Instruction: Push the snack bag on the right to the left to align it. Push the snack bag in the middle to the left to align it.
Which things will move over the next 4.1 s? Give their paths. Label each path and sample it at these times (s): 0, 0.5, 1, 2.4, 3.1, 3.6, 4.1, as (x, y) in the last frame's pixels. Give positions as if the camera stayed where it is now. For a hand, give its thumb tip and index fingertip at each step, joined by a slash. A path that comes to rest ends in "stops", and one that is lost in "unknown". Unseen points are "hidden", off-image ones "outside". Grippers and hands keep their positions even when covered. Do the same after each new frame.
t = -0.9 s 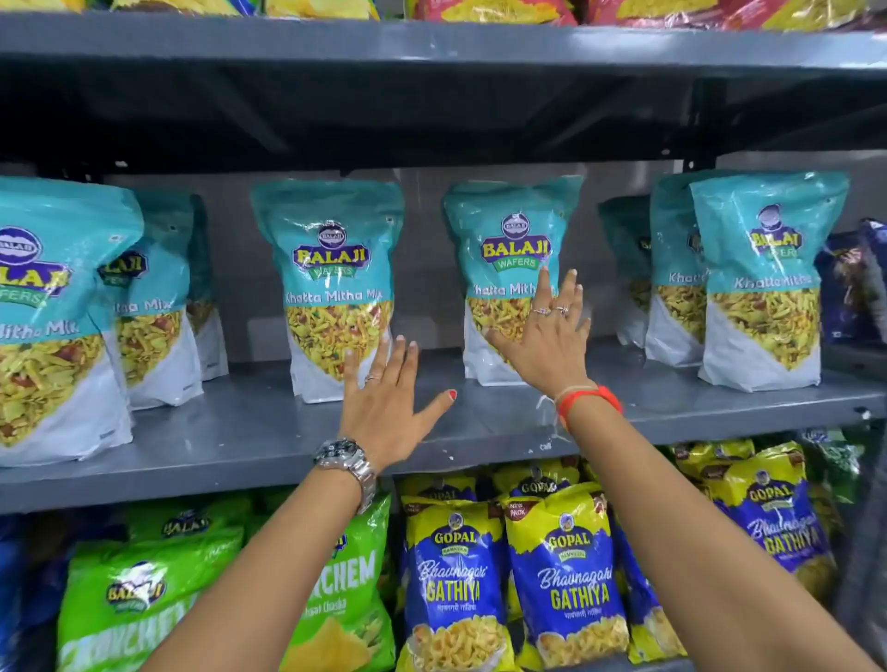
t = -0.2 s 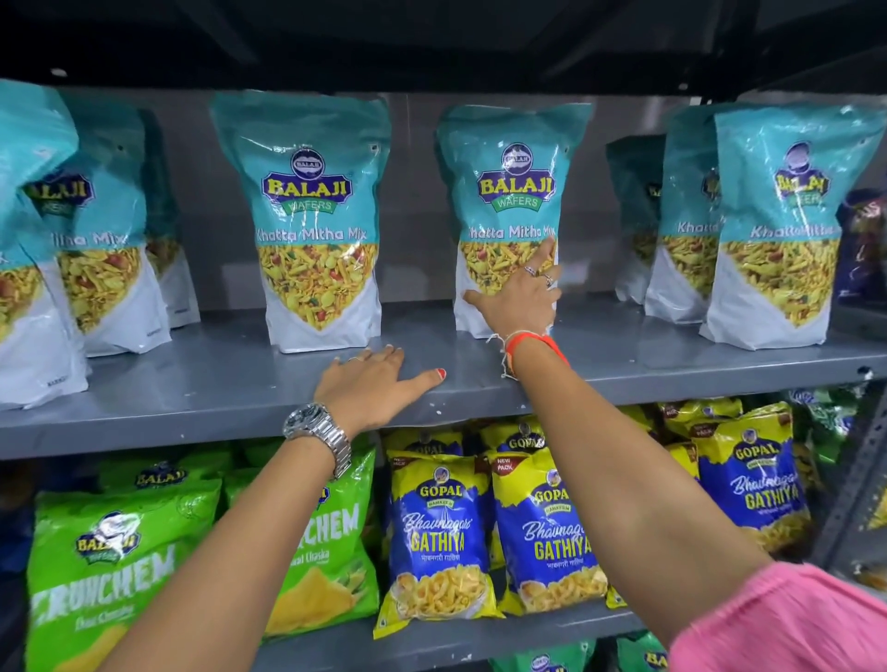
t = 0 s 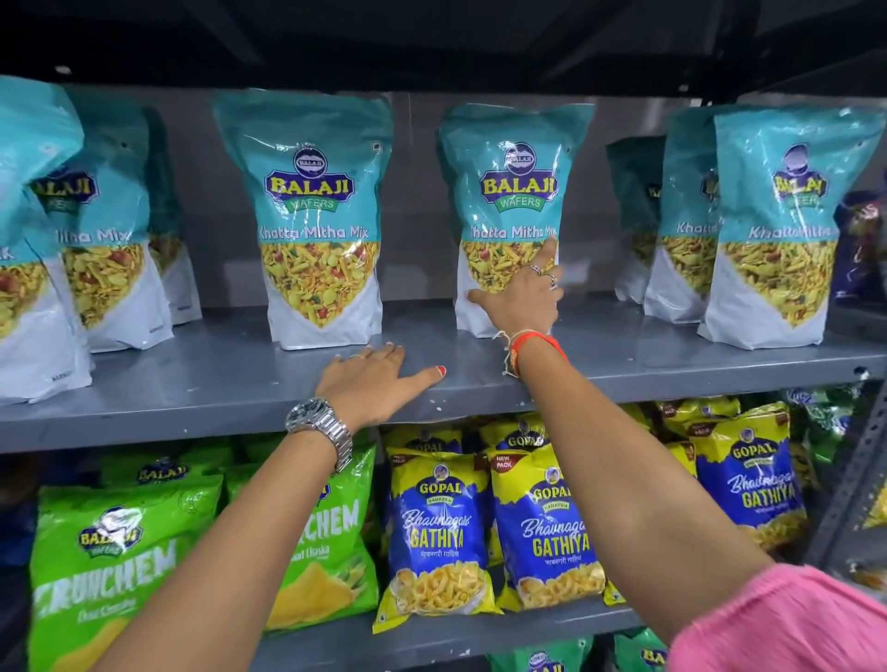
teal Balaji Khatta Mitha Mix bag: (514, 222) (539, 227) stops
teal Balaji Khatta Mitha Mix bag: (315, 222) (315, 222) (315, 222) (310, 221) (307, 222) (293, 224) (279, 229)
left hand: (441, 372)/(402, 343) (448, 378)/(408, 348) (439, 371)/(398, 346) (201, 379)/(170, 366) (196, 377)/(157, 388) (195, 376)/(161, 384) (195, 377)/(160, 381)
right hand: (468, 287)/(555, 241) (495, 301)/(588, 248) (497, 312)/(594, 250) (271, 287)/(372, 249) (262, 304)/(364, 256) (244, 323)/(358, 262) (224, 340)/(357, 260)

